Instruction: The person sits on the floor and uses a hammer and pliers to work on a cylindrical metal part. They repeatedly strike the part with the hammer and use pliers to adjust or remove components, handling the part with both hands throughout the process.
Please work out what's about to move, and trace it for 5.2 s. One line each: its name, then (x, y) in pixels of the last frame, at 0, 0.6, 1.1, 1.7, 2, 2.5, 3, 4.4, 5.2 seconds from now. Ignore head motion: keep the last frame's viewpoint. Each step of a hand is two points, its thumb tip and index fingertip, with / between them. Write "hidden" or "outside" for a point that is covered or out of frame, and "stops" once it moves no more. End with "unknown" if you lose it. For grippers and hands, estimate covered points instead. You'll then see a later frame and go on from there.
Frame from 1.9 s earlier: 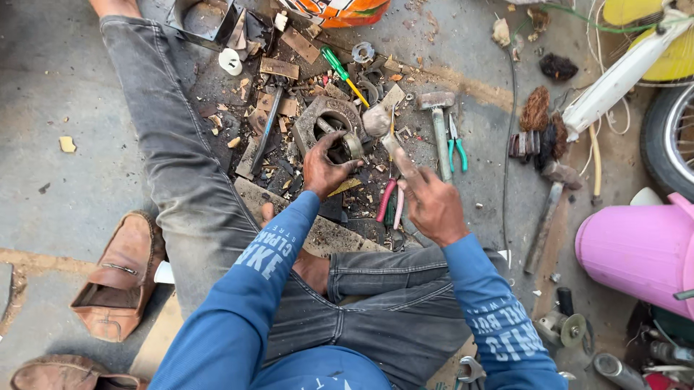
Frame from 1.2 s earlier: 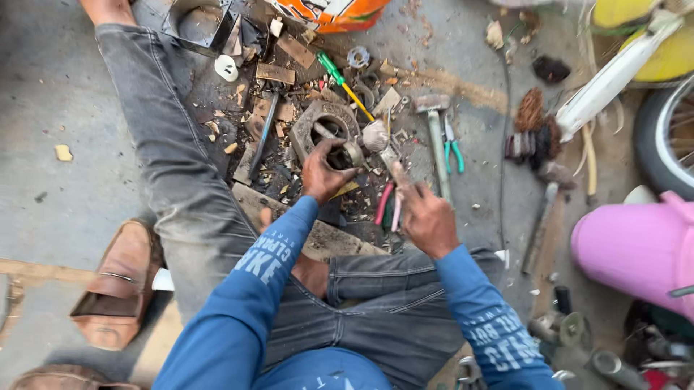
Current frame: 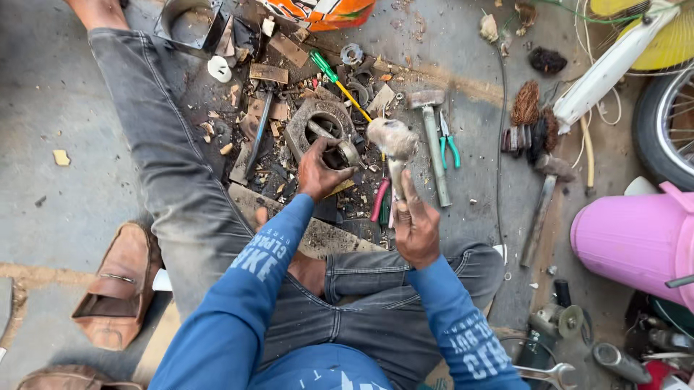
cylindrical metal part: (342, 155) (341, 155) (339, 157) (337, 145) (335, 163) (368, 201) (374, 214) (353, 180) (345, 190)
small metal-handled hammer: (398, 173) (385, 164) (379, 176) (399, 207) (399, 211) (443, 307) stops
left hand: (356, 169)/(340, 144) (360, 168)/(341, 141) (359, 166)/(340, 138) (318, 143)/(335, 132) (311, 145)/(342, 151) (348, 171)/(377, 175) (347, 185)/(373, 179) (371, 199)/(357, 156) (349, 213)/(340, 165)
right hand: (400, 202)/(407, 175) (386, 189)/(390, 158) (382, 195)/(384, 167) (393, 203)/(400, 183) (386, 196)/(388, 190) (381, 249)/(419, 199) (363, 259)/(409, 212) (381, 193)/(385, 179) (367, 202)/(374, 182)

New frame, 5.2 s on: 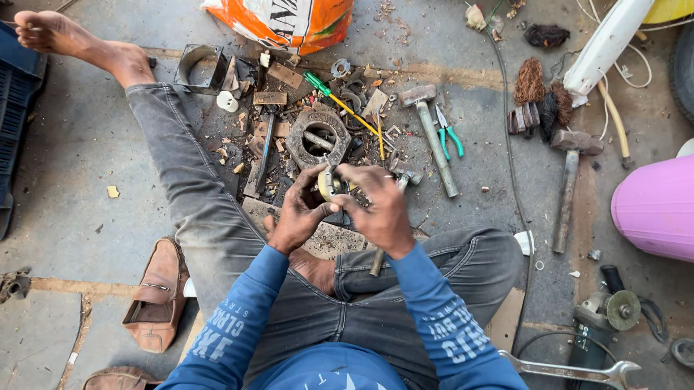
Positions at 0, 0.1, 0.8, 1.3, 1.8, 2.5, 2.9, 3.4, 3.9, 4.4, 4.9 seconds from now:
cylindrical metal part: (329, 185) (331, 186) (330, 169) (340, 157) (343, 156) (345, 165) (340, 156) (339, 151) (339, 151) (341, 156) (340, 157)
small metal-handled hammer: (398, 195) (398, 195) (398, 195) (388, 201) (322, 121) (344, 134) (343, 134) (344, 116) (358, 110) (385, 139) (379, 154)
left hand: (339, 207)/(327, 165) (341, 210)/(329, 167) (348, 185)/(326, 155) (358, 175)/(343, 139) (361, 169)/(343, 138) (362, 175)/(352, 144) (355, 161)/(339, 135) (351, 158)/(342, 129) (352, 158)/(343, 130) (349, 157)/(345, 130) (349, 167)/(343, 138)
right hand: (343, 192)/(349, 173) (336, 188)/(341, 180) (403, 186)/(420, 182) (390, 195)/(385, 199) (385, 182)/(387, 154) (386, 182)/(382, 157) (379, 181)/(375, 157) (387, 168)/(379, 140) (395, 163)/(392, 151) (403, 175)/(398, 147) (391, 186)/(397, 158)

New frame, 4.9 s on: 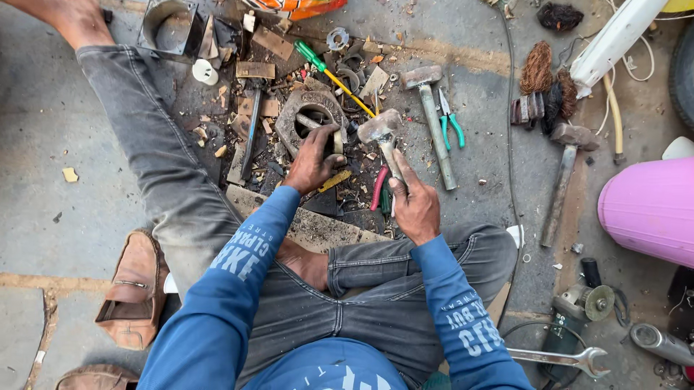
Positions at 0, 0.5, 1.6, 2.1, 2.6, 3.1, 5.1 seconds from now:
cylindrical metal part: (333, 142) (331, 142) (328, 140) (326, 143) (324, 138) (281, 184) (279, 213)
small metal-handled hammer: (390, 157) (391, 139) (388, 152) (382, 158) (408, 192) stops
left hand: (343, 153)/(337, 121) (347, 158)/(338, 121) (343, 152)/(336, 116) (341, 150)/(335, 114) (303, 128)/(323, 120) (261, 164)/(288, 170) (275, 190)/(292, 195)
right hand: (390, 179)/(397, 150) (389, 173)/(392, 144) (388, 172)/(392, 141) (384, 183)/(387, 154) (401, 184)/(401, 171) (366, 192)/(358, 180) outside

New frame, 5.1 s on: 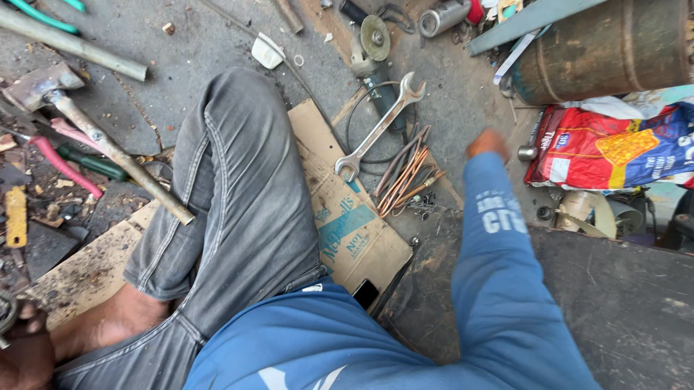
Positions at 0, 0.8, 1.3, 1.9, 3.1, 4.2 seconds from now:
cylindrical metal part: (5, 314) outside outside outside outside outside
right hand: (470, 134)/(486, 136) outside/(12, 337) (18, 339)/(53, 319) (7, 337)/(20, 311) (32, 256)/(50, 241) (56, 127)/(64, 123)

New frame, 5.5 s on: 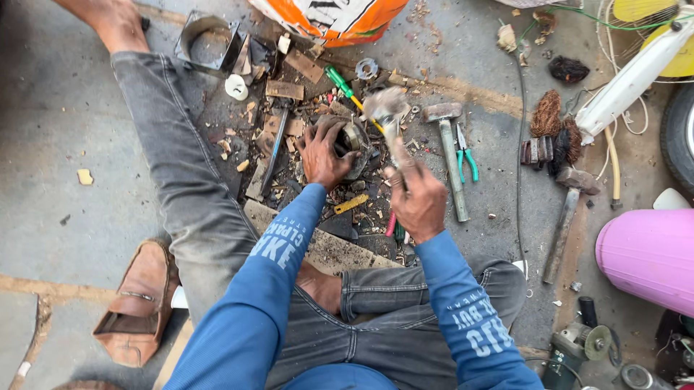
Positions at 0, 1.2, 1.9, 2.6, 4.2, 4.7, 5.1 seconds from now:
cylindrical metal part: (347, 139) (344, 140) (334, 141) (303, 196) hidden (364, 265) (371, 283)
small metal-handled hammer: (395, 141) (393, 144) (429, 201) (411, 214) stops
left hand: (364, 155)/(347, 115) (362, 152)/(341, 118) (355, 142)/(331, 112) (310, 212)/(304, 187) unknown
right hand: (390, 175)/(398, 148) (394, 170)/(393, 146) (425, 197)/(425, 187) (424, 254)/(426, 240) outside (486, 304)/(490, 293) (393, 277)/(396, 271)

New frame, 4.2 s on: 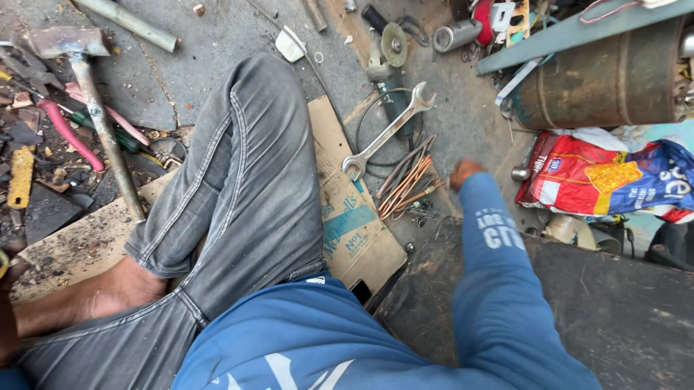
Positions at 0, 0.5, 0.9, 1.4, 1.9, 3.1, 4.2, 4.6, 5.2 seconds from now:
cylindrical metal part: hidden (47, 251) (22, 292) (25, 281) (15, 291) outside outside outside outside
red and pink handled pliers: (67, 114) (67, 114) (67, 114) (67, 114) (67, 114) (44, 64) (101, 253) (112, 237) (118, 234)
right hand: (445, 179)/(452, 173) (192, 151)/(179, 137) (14, 268)/(22, 249) (42, 273)/(55, 252) (70, 172)/(85, 173) (90, 134)/(51, 100) (135, 289)/(101, 257) (129, 259)/(95, 221) (138, 249)/(94, 222)

